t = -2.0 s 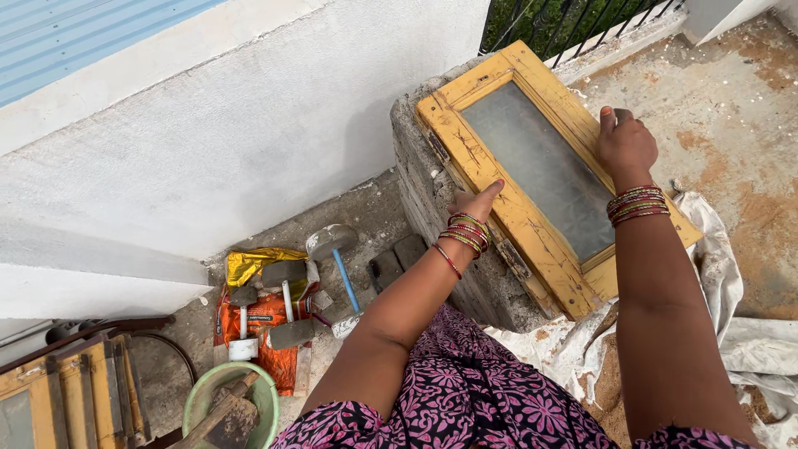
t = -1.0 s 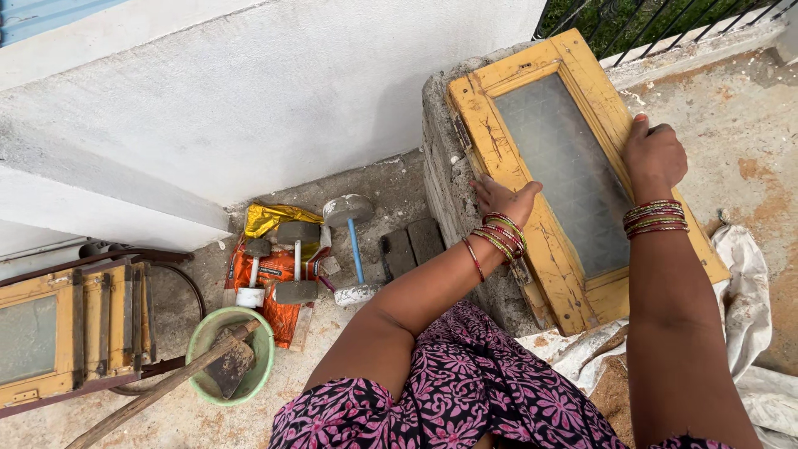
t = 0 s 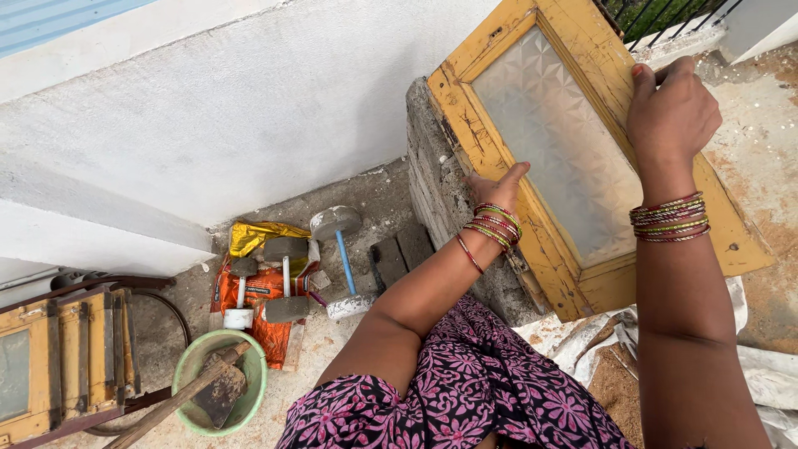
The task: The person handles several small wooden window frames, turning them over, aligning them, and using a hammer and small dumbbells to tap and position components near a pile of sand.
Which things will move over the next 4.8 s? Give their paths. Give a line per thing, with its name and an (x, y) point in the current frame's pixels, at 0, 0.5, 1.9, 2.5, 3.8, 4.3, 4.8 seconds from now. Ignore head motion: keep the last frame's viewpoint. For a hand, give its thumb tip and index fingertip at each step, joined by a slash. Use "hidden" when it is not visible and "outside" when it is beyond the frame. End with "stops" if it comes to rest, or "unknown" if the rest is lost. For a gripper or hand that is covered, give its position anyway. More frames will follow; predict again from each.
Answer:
yellow wooden window frame with frosted glass: (571, 156) (579, 133) outside outside outside outside (22, 383)
left hand: (528, 164)/(463, 179) (525, 151)/(476, 161) (47, 393)/(83, 383) outside outside/(15, 445) outside/(19, 431) outside/(27, 429)
right hand: (641, 73)/(661, 84) (659, 50)/(684, 55) outside outside outside outside (23, 355)/(30, 332)

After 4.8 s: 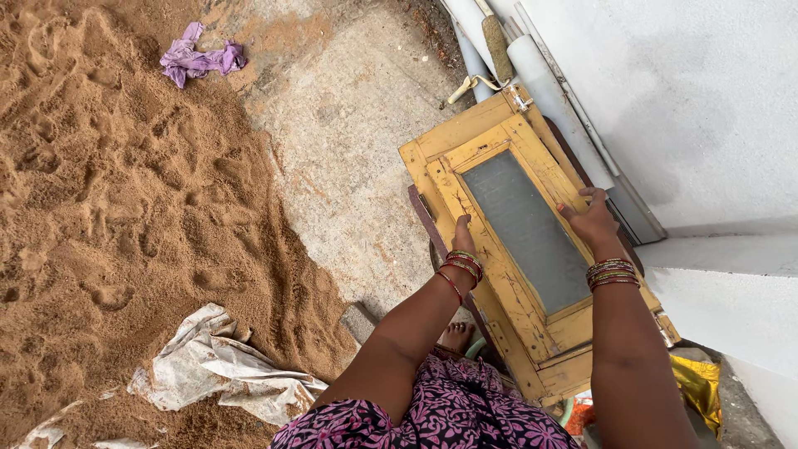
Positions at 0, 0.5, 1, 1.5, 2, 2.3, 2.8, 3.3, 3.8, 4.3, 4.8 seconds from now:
left hand: (467, 215)/(463, 231) (479, 200)/(466, 231) (554, 224)/(552, 226) (627, 345)/(618, 323) outside outside outside outside outside outside outside
right hand: (559, 207)/(586, 193) (558, 206)/(601, 185) (551, 263)/(592, 221) (608, 383)/(665, 355) outside outside outside outside outside outside outside

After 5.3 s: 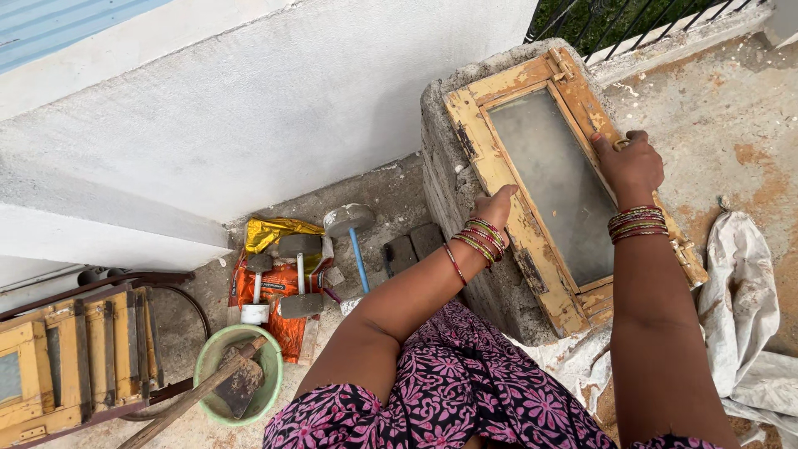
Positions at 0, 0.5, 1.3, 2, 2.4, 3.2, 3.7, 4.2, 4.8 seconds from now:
wooden window frame with peeling paint and latches: (564, 190) (556, 189) (473, 176) (311, 227) (206, 275) (62, 392) (34, 396) outside outside
left hand: (515, 184)/(481, 193) (501, 175)/(479, 197) (417, 194)/(412, 199) (288, 260)/(291, 263) (192, 306)/(216, 310) (75, 437)/(118, 417) (63, 448)/(87, 427) outside outside
right hand: (594, 138)/(634, 137) (602, 124)/(623, 150) (498, 107)/(534, 115) (289, 164)/(330, 157) (177, 210)/(219, 192) (10, 345)/(52, 313) outside/(6, 337) outside outside

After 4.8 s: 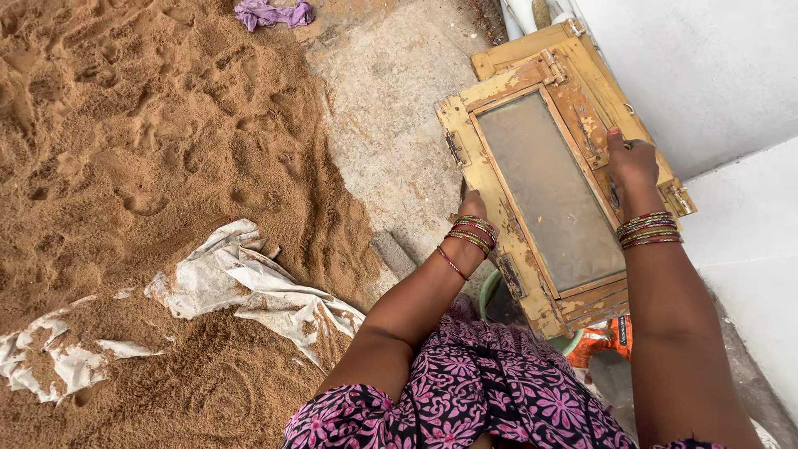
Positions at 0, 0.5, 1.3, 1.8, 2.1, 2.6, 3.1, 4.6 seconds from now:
wooden window frame with peeling paint and latches: (554, 193) (542, 173) (597, 166) (593, 158) (588, 160) (584, 157) (584, 153) (555, 178)
left hand: (475, 192)/(485, 193) (468, 174)/(476, 184) (520, 160)/(516, 177) (527, 150)/(522, 173) (521, 147)/(517, 174) (519, 147)/(515, 174) (522, 143)/(518, 171) (558, 207)/(556, 211)
right hand: (607, 131)/(619, 153) (597, 110)/(613, 131) (671, 102)/(670, 129) (652, 98)/(660, 121) (640, 105)/(649, 126) (638, 100)/(644, 121) (637, 100)/(646, 119) (555, 231)/(577, 227)

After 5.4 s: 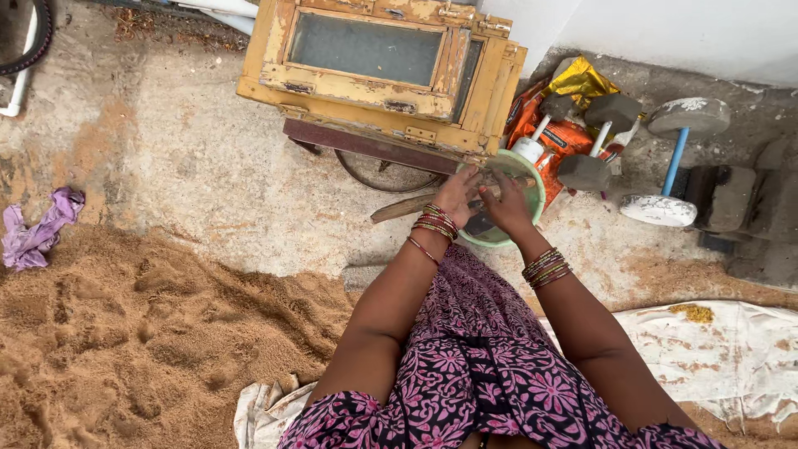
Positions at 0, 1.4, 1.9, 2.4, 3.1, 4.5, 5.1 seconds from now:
left hand: (470, 164)/(477, 166) (757, 292)/(747, 292) (742, 292)/(730, 292) (585, 240)/(584, 236) (473, 238)/(477, 234) (693, 229)/(683, 232) (711, 155)/(698, 160)
right hand: (480, 189)/(494, 169) (756, 310)/(769, 307) (727, 307)/(740, 304) (599, 260)/(611, 249) (476, 252)/(487, 234) (717, 258)/(720, 253) (737, 172)/(734, 169)

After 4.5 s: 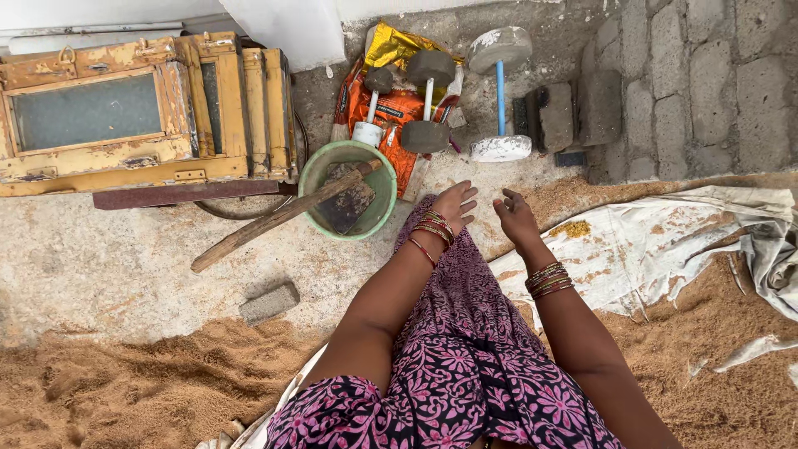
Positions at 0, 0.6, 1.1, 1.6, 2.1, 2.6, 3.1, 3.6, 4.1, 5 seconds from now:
concrete dumbbell with white handle and two grey weights: (429, 100) (429, 100) (429, 100) (429, 100) (429, 100) (443, 119) (441, 120) (447, 129) (441, 115) (437, 112)
small dumbbell with one white end: (373, 107) (373, 107) (373, 107) (373, 107) (373, 107) (373, 107) (373, 107) (373, 107) (373, 107) (390, 126)
left hand: (466, 182)/(469, 182) (463, 102)/(464, 106) (449, 105)/(448, 113) (436, 128)/(433, 129) (430, 124)/(429, 128) (431, 126)/(433, 129) (434, 130)/(435, 133) (438, 130)/(439, 134) (431, 139)/(431, 142) (404, 142)/(405, 144)
right hand: (495, 200)/(504, 190) (488, 110)/(493, 104) (471, 99)/(475, 94) (442, 124)/(447, 114) (442, 134)/(447, 128) (442, 132)/(454, 128) (437, 136)/(440, 138) (446, 149)/(449, 150) (434, 127)/(434, 122) (399, 151)/(388, 146)

